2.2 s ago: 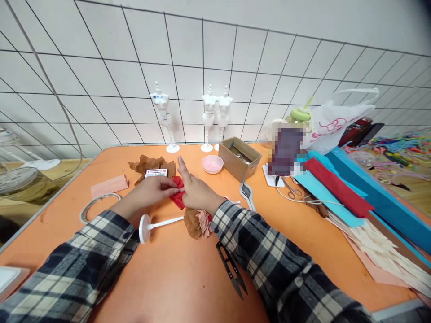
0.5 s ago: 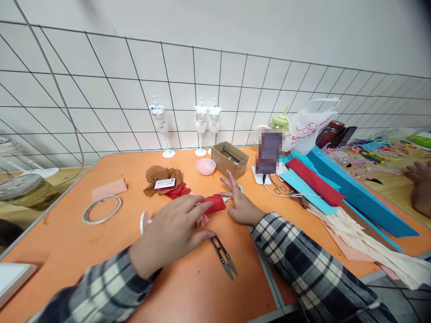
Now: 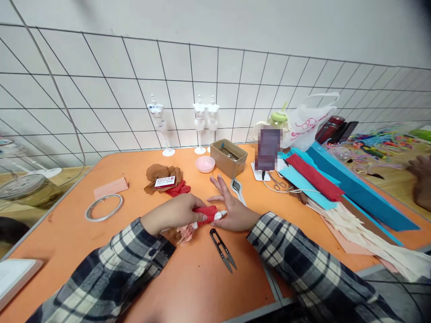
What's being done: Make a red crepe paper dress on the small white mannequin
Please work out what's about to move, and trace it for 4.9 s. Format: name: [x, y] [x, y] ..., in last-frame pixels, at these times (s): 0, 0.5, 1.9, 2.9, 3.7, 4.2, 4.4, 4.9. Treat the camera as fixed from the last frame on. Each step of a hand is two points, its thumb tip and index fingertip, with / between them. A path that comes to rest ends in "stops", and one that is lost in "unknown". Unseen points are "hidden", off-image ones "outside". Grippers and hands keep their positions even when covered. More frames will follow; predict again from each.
small white mannequin in crepe paper dress: [201, 217] [195, 219] [203, 226] [199, 227] [196, 232] [196, 231] [196, 232] [196, 234]
left hand: [205, 217]/[203, 221] [193, 190]/[192, 195] [200, 232]/[202, 228] [192, 236]/[197, 232] [185, 244]/[193, 239] [185, 245]/[195, 234] stops
right hand: [212, 226]/[219, 175] [211, 220]/[223, 174] [211, 222]/[220, 177] [211, 208]/[219, 170] [206, 233]/[207, 235] [204, 234]/[206, 236] [202, 235]/[206, 237] [217, 232]/[199, 229]

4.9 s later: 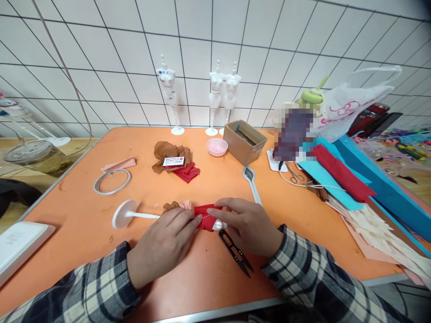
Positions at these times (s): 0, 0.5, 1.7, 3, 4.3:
small white mannequin in crepe paper dress: [203, 218] [203, 217] [200, 219] [201, 220] [188, 186]
left hand: [191, 229]/[201, 219] [193, 228]/[202, 219] [195, 228]/[203, 217] [193, 231]/[199, 223] [204, 200]/[206, 147]
right hand: [229, 221]/[209, 215] [226, 209]/[217, 201] [215, 230]/[212, 227] [216, 226]/[212, 224] [210, 188]/[196, 193]

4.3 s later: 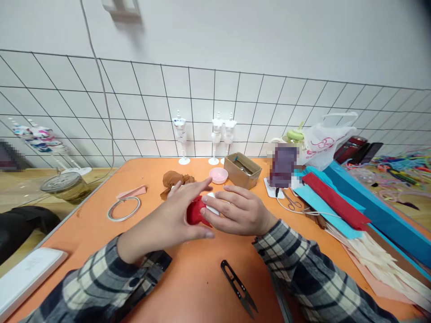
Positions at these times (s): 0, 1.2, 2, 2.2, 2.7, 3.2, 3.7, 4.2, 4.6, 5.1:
small white mannequin in crepe paper dress: [196, 212] [176, 192] [193, 196] [192, 198] [188, 207] [177, 242] [198, 210] [205, 219] stops
white tape roll: [124, 208] [124, 208] [124, 208] [124, 208] [124, 208] [124, 208] [124, 208] [124, 208] [124, 208] [137, 204]
left hand: [209, 225]/[211, 180] [180, 173]/[165, 152] [194, 187]/[195, 162] [195, 186]/[197, 165] [202, 202]/[194, 176] [194, 206]/[213, 181] [148, 214]/[154, 187] [207, 220]/[206, 209] [191, 189]/[188, 187] [137, 218]/[130, 217]
right hand: [214, 214]/[202, 218] [199, 196]/[202, 198] [204, 190]/[210, 186] [212, 186]/[206, 182] [201, 193]/[201, 192] [193, 215]/[187, 202] [214, 202]/[220, 201] [213, 219]/[221, 215] [221, 216]/[223, 213] [226, 208]/[227, 195]

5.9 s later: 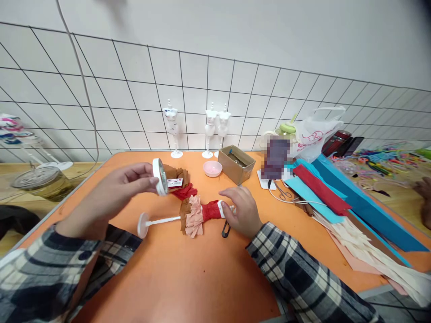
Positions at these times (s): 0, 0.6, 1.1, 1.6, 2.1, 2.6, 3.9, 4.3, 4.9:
small white mannequin in crepe paper dress: [202, 214] [210, 206] [202, 212] [203, 198] stops
white tape roll: [160, 177] [198, 216] [233, 194] [222, 209] [219, 222] [210, 213] [207, 203] [203, 212] [208, 213]
left hand: [160, 179]/[161, 180] [186, 206]/[187, 207] [174, 220]/[170, 226] [187, 199]/[186, 196] [209, 234]/[217, 231] [207, 231]/[217, 225] [211, 237]/[208, 239] [206, 228]/[206, 233] [208, 231]/[216, 224]
right hand: [225, 203]/[220, 196] [195, 237]/[201, 224] [236, 204]/[233, 207] [233, 204]/[228, 214] [234, 207]/[224, 200] [221, 211]/[219, 210] [217, 218]/[218, 213] [217, 219]/[215, 214] [215, 226]/[223, 228]

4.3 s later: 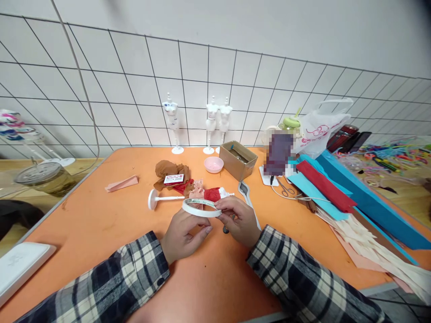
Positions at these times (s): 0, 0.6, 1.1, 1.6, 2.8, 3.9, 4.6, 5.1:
white tape roll: [202, 208] [207, 208] [202, 209] [200, 210] [198, 210] [200, 210] [193, 207] [197, 203]
left hand: [206, 224]/[206, 229] [208, 227]/[216, 220] [205, 225]/[211, 223] [207, 221]/[206, 226] [200, 226]/[207, 219] [200, 229]/[213, 222] [200, 216]/[201, 217] [201, 218]/[206, 214]
right hand: [217, 215]/[215, 210] [215, 222]/[223, 224] [213, 220]/[212, 217] [215, 218]/[214, 220] [217, 216]/[213, 207] [218, 208]/[222, 192] [231, 201]/[233, 191] [214, 217]/[211, 215]

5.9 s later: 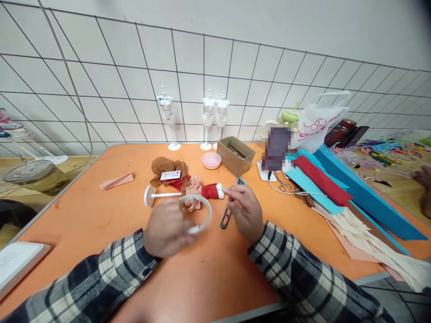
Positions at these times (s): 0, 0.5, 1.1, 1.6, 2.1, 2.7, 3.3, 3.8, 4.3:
white tape roll: [195, 214] [207, 242] stops
left hand: [197, 239]/[197, 231] [210, 245]/[214, 238] [195, 204]/[202, 217] [199, 208]/[201, 221] [200, 207]/[203, 217] [209, 216]/[203, 232] [204, 215]/[209, 223] [206, 216]/[211, 224] [206, 222]/[213, 229]
right hand: [233, 204]/[222, 195] [214, 213]/[219, 185] [210, 221]/[200, 208] [212, 220]/[198, 210] [212, 217]/[198, 203] [205, 217]/[214, 184] [242, 146]/[240, 133] [242, 150]/[242, 135] [215, 206]/[220, 167]

